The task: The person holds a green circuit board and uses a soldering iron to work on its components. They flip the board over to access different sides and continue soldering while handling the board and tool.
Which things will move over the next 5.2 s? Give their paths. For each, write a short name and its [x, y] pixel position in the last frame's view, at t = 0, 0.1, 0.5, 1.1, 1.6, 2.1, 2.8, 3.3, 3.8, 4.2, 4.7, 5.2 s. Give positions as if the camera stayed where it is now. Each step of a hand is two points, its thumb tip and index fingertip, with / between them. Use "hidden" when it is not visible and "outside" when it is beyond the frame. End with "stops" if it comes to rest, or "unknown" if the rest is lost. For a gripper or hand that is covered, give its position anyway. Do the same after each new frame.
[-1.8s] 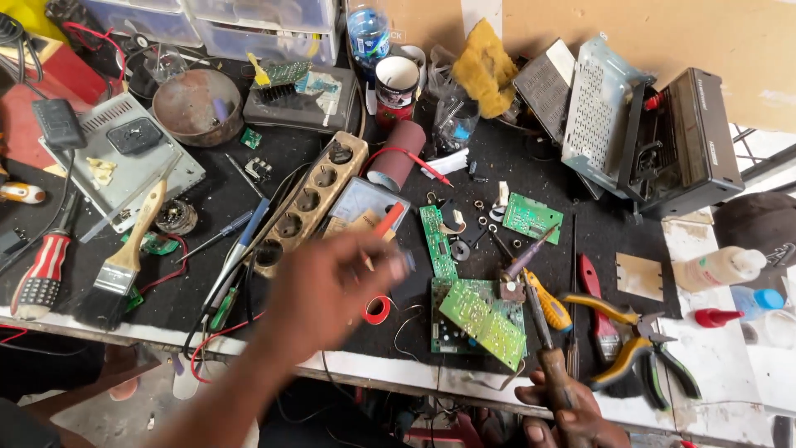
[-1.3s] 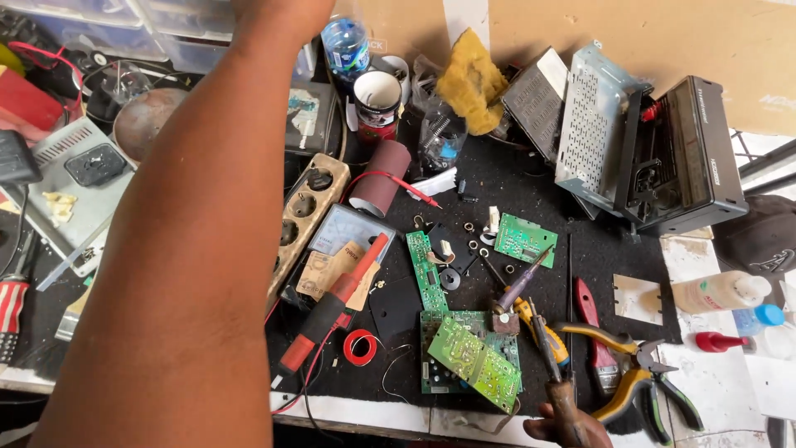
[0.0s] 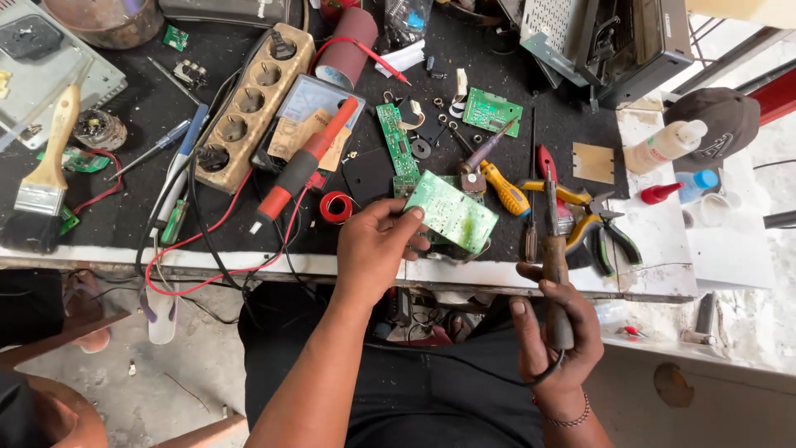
soldering iron with wooden handle: [555, 253] [559, 248] [522, 236] [517, 254] [534, 258] [537, 254] [526, 243] [509, 259] [487, 261] [467, 261] [452, 243] [460, 233]
green circuit board with tan component side and white lead: [451, 212] [450, 216] [438, 270] [437, 296] [444, 289] [441, 294] [439, 288] [427, 292] [418, 311] [429, 314] [433, 283] [432, 257]
left hand: [419, 213]/[417, 206] [411, 222]/[415, 221] [395, 288]/[403, 281] [401, 295]/[398, 288] [409, 331]/[411, 265] [426, 329]/[411, 277] [429, 326]/[401, 266] [434, 318]/[404, 252] [395, 295]/[435, 296] [399, 296]/[448, 308] [394, 286]/[414, 265] [399, 279]/[405, 249]
right hand: [522, 307]/[543, 288] [523, 303]/[549, 283] [468, 315]/[513, 279] [481, 306]/[509, 299] [502, 301]/[526, 303] [499, 308]/[536, 299] [497, 303]/[543, 278] [478, 326]/[522, 304] [437, 361]/[486, 307] [418, 360]/[462, 307] [425, 322]/[448, 288] [436, 316]/[453, 276]

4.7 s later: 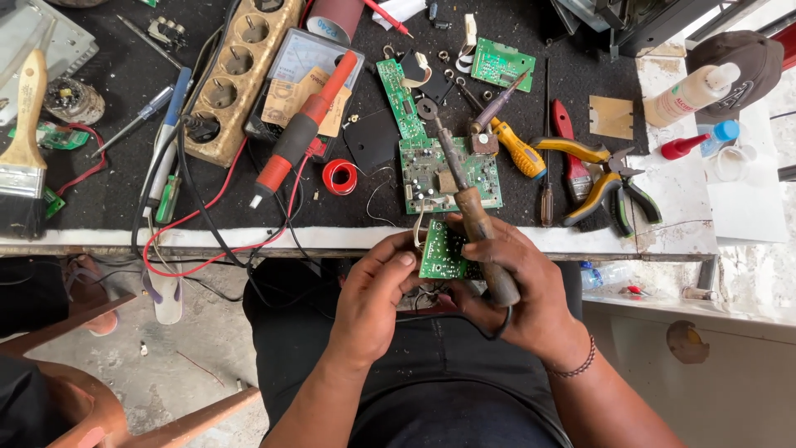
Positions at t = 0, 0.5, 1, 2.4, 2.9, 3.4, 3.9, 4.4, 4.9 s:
soldering iron with wooden handle: [471, 208] [480, 196] [516, 287] [493, 297] [493, 292] [493, 297] stops
green circuit board with tan component side and white lead: [450, 251] [447, 224] [437, 233] stops
left hand: [408, 257]/[427, 233] [413, 249]/[416, 217] [403, 265]/[406, 239] [403, 264]/[406, 237] [402, 261]/[404, 235] [409, 259]/[403, 231] [408, 261]/[403, 236] [409, 261]/[404, 241] [409, 260]/[406, 244]
right hand: [445, 293]/[470, 256] [456, 286]/[475, 243] [558, 323]/[542, 277] [527, 325]/[515, 286] [527, 318]/[515, 282] [525, 323]/[514, 284] [521, 326]/[512, 287] [515, 327]/[507, 289] [515, 328]/[506, 292]

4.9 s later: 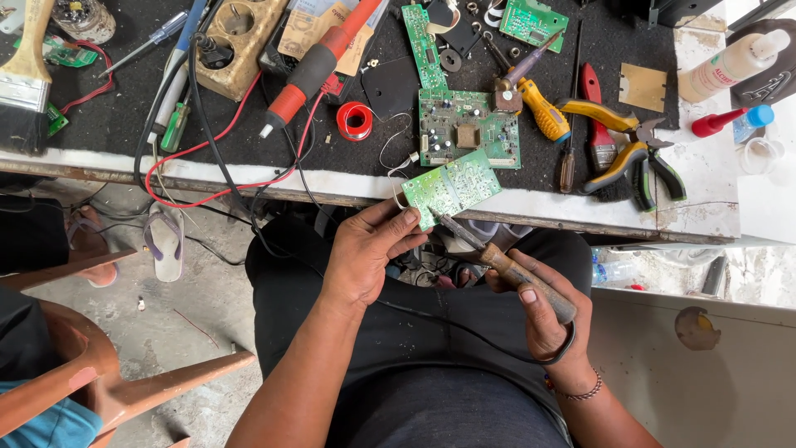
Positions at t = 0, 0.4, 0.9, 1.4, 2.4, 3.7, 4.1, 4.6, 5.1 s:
soldering iron with wooden handle: [499, 259] [498, 258] [499, 258] [501, 262] [543, 232] [513, 182] [534, 224] [527, 270] [517, 264]
green circuit board with tan component side and white lead: [451, 189] [451, 189] [451, 189] [450, 190] [422, 181] [436, 257] [424, 235] [419, 235] [413, 230]
left hand: [418, 212]/[415, 198] [413, 218]/[416, 198] [413, 216]/[416, 197] [408, 218]/[411, 197] [429, 241]/[418, 218] [389, 279]/[433, 229] [395, 251]/[426, 222] [388, 253]/[391, 273] [374, 236]/[410, 211]
right hand: [523, 288]/[517, 252] [522, 292]/[517, 254] [522, 291]/[518, 254] [526, 296]/[521, 258] [543, 301]/[556, 263] [479, 290]/[518, 230] [548, 282]/[540, 253] [563, 302]/[553, 263] [551, 295]/[541, 259]

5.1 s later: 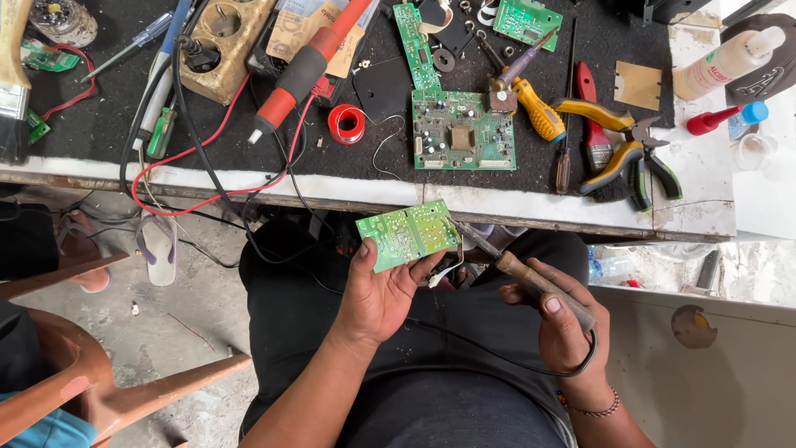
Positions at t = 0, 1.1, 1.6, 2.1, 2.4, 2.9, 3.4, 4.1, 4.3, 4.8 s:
soldering iron with wooden handle: [514, 266] [508, 266] [508, 267] [507, 266] [508, 266] [507, 266] [517, 259] [563, 236] [540, 226] [525, 222]
green circuit board with tan component side and white lead: [408, 234] [406, 232] [407, 232] [409, 233] [409, 232] [409, 230] [410, 229] [377, 224] [379, 226] [452, 265]
left hand: [369, 242]/[405, 214] [367, 239]/[400, 212] [368, 237]/[401, 209] [369, 235]/[402, 213] [371, 235]/[401, 215] [375, 233]/[402, 215] [369, 232]/[399, 212] [311, 233]/[367, 191] [308, 237]/[370, 197] [387, 260]/[444, 250]
right hand: [549, 298]/[538, 262] [538, 297]/[528, 260] [535, 299]/[526, 263] [533, 300]/[525, 262] [532, 301]/[525, 264] [530, 301]/[526, 262] [533, 302]/[538, 258] [579, 290]/[593, 236] [557, 268]/[565, 227] [470, 337]/[520, 253]

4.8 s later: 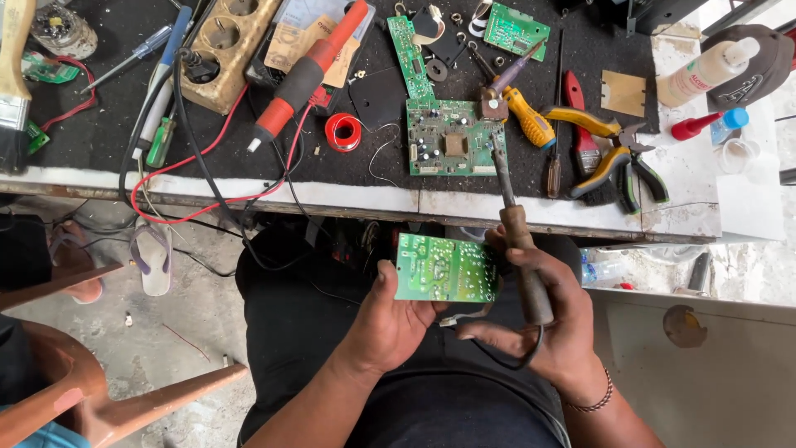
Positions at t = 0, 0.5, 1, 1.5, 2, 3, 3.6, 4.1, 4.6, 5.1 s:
soldering iron with wooden handle: [516, 225] [527, 228] [517, 234] [516, 238] [521, 242] [598, 216] [594, 216] [586, 214] stops
green circuit board with tan component side and white lead: [446, 269] [457, 276] [450, 290] [445, 292] [451, 295] [528, 237] [524, 240] [517, 238] [521, 239] [515, 241]
left hand: [383, 265]/[439, 254] [435, 290]/[457, 276] [438, 287]/[459, 272] [400, 266]/[410, 255] [452, 292]/[459, 270] [431, 275]/[423, 258] [424, 265]/[421, 249] [442, 280]/[438, 256] [428, 273]/[432, 243] [409, 262]/[424, 243]
right hand: [466, 339]/[512, 255] [482, 327]/[530, 259] [477, 344]/[523, 266] [476, 346]/[521, 272] [479, 351]/[531, 279] [536, 295]/[606, 247] [534, 297]/[601, 247] [528, 294]/[594, 243] [530, 293]/[597, 244] [526, 301]/[591, 243]

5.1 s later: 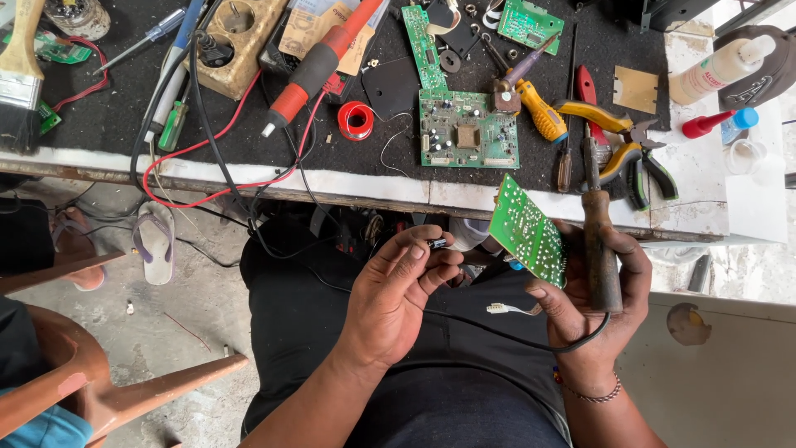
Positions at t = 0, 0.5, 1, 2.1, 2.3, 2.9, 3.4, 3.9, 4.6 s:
soldering iron with wooden handle: [597, 209] [578, 212] [583, 214] [597, 169] [592, 159] [585, 136] [585, 129] [602, 106] [568, 118]
green circuit board with tan component side and white lead: [527, 233] [510, 238] [513, 241] [516, 202] [512, 195] [508, 173] [515, 167] [526, 144] [482, 162]
small black capacitor: [438, 243] [421, 242] [416, 252] [435, 211] [432, 198] [430, 169] hidden hidden hidden
left hand: [421, 251]/[436, 233] [403, 240]/[420, 232] [402, 245]/[420, 241] [427, 227]/[426, 222] [423, 214]/[424, 211] [428, 182]/[424, 162] outside unknown
right hand: [538, 292]/[605, 235] [521, 293]/[584, 243] [527, 296]/[590, 244] [531, 262]/[603, 204] [523, 257]/[599, 194] [523, 228]/[591, 165] [527, 222]/[591, 158] [534, 196]/[607, 131] [499, 209]/[562, 147]

